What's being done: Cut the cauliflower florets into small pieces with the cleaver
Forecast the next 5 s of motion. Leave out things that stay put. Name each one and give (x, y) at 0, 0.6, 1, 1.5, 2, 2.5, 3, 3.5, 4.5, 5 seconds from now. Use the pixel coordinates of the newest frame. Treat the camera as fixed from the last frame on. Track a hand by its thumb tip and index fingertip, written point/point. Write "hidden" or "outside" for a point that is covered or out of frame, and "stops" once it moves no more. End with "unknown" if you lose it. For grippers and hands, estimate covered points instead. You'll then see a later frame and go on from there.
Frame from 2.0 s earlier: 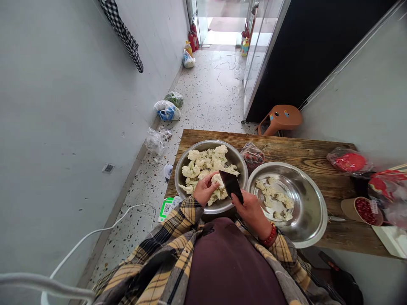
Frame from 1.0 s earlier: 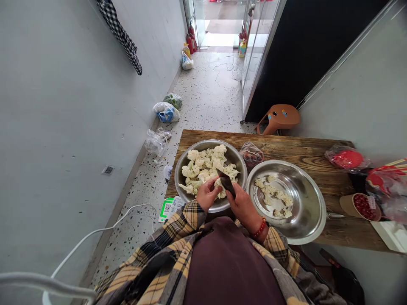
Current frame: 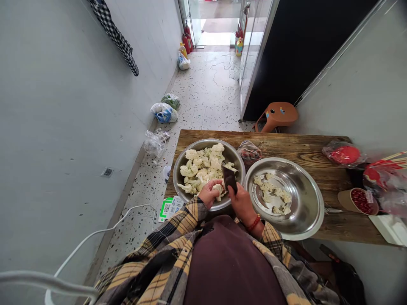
cleaver with wooden handle: (230, 180) (285, 185) (278, 182) (273, 182) (222, 178) (212, 181) hidden hidden (215, 173) (215, 173)
small cauliflower floret: (218, 189) (258, 188) hidden hidden hidden hidden hidden hidden hidden hidden
large cauliflower floret: hidden (229, 170) (230, 168) (230, 165) (202, 167) (202, 168) (214, 167) (211, 178) stops
left hand: (222, 194)/(221, 182) (249, 186)/(248, 173) (235, 172)/(238, 168) (226, 168)/(227, 166) (201, 169)/(198, 170) (207, 173)/(203, 174) (219, 187)/(223, 176) (209, 171)/(210, 166) (211, 178)/(208, 168) (211, 178)/(209, 169)
right hand: (230, 187)/(228, 188) (281, 193)/(278, 192) (274, 191)/(270, 186) (268, 189)/(262, 190) (220, 182)/(220, 180) (219, 180)/(218, 179) (220, 173)/(222, 170) (220, 178)/(218, 178) (236, 170)/(234, 174) (214, 185)/(219, 185)

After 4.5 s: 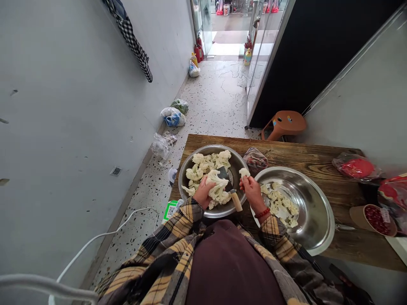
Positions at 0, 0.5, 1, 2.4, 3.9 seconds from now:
left hand: (218, 184)/(216, 174) (218, 184)/(216, 175) (211, 180)/(211, 177) (227, 198)/(221, 177) (224, 199)/(219, 178)
right hand: (243, 177)/(240, 181) (221, 191)/(226, 192) (232, 182)/(226, 184) (235, 179)/(230, 187) (221, 193)/(221, 189)

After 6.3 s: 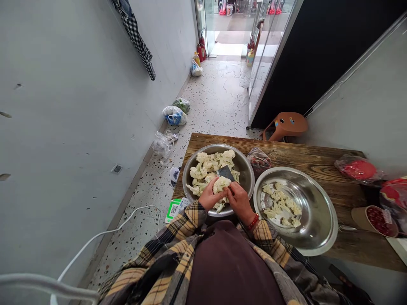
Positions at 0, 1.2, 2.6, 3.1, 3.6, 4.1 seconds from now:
cleaver with wooden handle: (227, 175) (227, 175) (240, 174) (226, 184) (243, 191) (245, 168)
large cauliflower floret: (221, 185) (220, 185) (215, 185) (224, 188) (230, 192) (228, 191)
left hand: (228, 192)/(224, 179) (222, 192)/(219, 175) (216, 183)/(214, 180) (227, 183)/(226, 178) (230, 187)/(229, 183) (232, 188)/(230, 181)
right hand: (226, 188)/(227, 194) (239, 180)/(237, 178) (243, 190)/(244, 183) (237, 195)/(232, 188) (245, 194)/(243, 193) (237, 184)/(237, 182)

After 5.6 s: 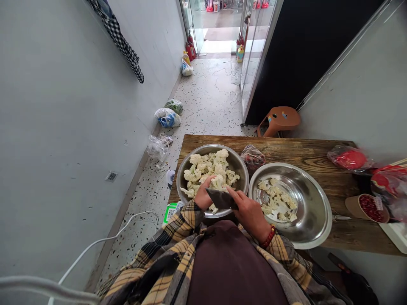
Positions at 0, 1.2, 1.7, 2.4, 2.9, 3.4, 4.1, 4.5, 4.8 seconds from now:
cleaver with wooden handle: (222, 199) (226, 188) (235, 187) (260, 190) (233, 206) (232, 207) (229, 203) (235, 201) (228, 202)
large cauliflower floret: (218, 184) (222, 189) (222, 188) (230, 191) stops
left hand: (224, 192)/(221, 178) (230, 196)/(226, 181) (231, 195)/(227, 183) (239, 204)/(231, 185) (234, 204)/(229, 186) (233, 201)/(230, 189) (233, 202)/(231, 189) (231, 201)/(229, 187) (233, 205)/(231, 192)
right hand: (237, 204)/(227, 187) (231, 197)/(228, 192) (234, 196)/(230, 200) (264, 203)/(258, 192) (246, 215)/(235, 201) (243, 217)/(233, 198) (241, 213)/(231, 196) (236, 207)/(230, 196) (237, 210)/(230, 199)

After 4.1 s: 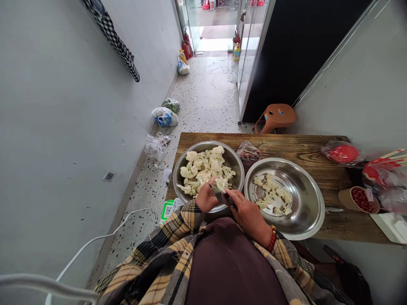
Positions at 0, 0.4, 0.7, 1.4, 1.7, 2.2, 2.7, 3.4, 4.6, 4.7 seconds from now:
cleaver with wooden handle: (223, 197) (229, 195) (223, 196) (227, 195) (231, 189) (261, 182) (272, 187) (237, 195) (248, 177) (250, 177)
large cauliflower floret: (221, 185) (220, 186) (222, 187) (220, 187) (222, 186) (222, 188) (221, 185) (221, 186) (233, 186) (236, 181)
right hand: (234, 205)/(225, 189) (230, 200)/(224, 190) (231, 203)/(224, 193) (230, 202)/(223, 190) (234, 198)/(228, 194) (255, 188)/(249, 199) (272, 194)/(269, 198) (238, 200)/(229, 190) (242, 187)/(243, 200) unknown

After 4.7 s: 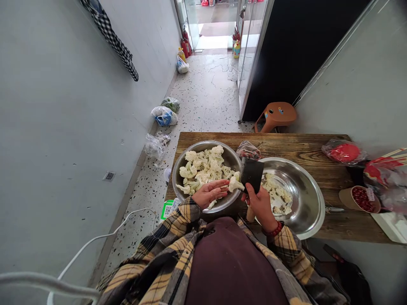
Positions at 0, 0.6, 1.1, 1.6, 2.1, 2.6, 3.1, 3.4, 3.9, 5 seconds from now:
cleaver with wooden handle: (248, 178) (260, 174) (262, 180) (234, 183) (234, 183) (232, 185) (231, 186) (230, 189) stops
large cauliflower floret: (235, 182) (225, 186) (221, 184) (218, 184) (218, 183) (219, 185) (218, 186) (218, 189) (218, 195) (219, 190)
small cauliflower piece: hidden (246, 171) (253, 198) hidden hidden hidden hidden hidden hidden hidden
left hand: (222, 192)/(227, 182) (221, 189)/(225, 180) (220, 183)/(220, 177) (221, 185)/(220, 176) (222, 185)/(221, 175) (223, 187)/(221, 175) (223, 190)/(221, 177) (224, 193)/(223, 181) (224, 199)/(227, 189) (223, 197)/(225, 185)

